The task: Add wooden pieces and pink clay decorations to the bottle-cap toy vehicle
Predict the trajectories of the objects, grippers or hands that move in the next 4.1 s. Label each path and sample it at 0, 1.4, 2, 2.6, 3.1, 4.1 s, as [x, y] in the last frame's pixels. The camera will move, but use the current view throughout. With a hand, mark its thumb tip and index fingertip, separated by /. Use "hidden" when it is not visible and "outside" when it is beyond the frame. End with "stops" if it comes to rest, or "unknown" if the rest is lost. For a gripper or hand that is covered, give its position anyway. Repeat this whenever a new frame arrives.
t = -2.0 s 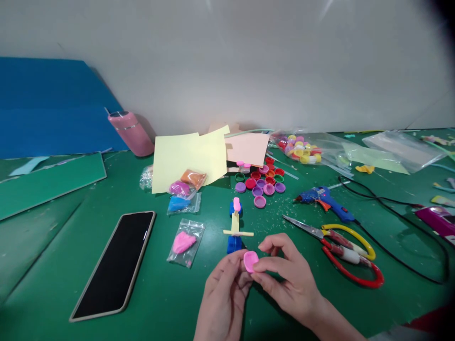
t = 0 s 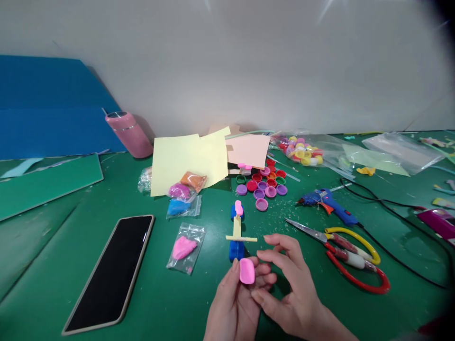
small molded pink clay piece: [247, 271] [254, 269] [255, 270] [256, 270] [254, 284] [254, 281]
left hand: [241, 258]/[258, 259] [258, 269]/[261, 271] [254, 269]/[258, 268] [256, 271]/[261, 272] [252, 270]/[255, 298] [254, 267]/[267, 275]
right hand: [260, 287]/[258, 259] [261, 279]/[256, 282] [260, 282]/[256, 276] [256, 286]/[254, 276] [271, 287]/[256, 286] [261, 290]/[255, 290]

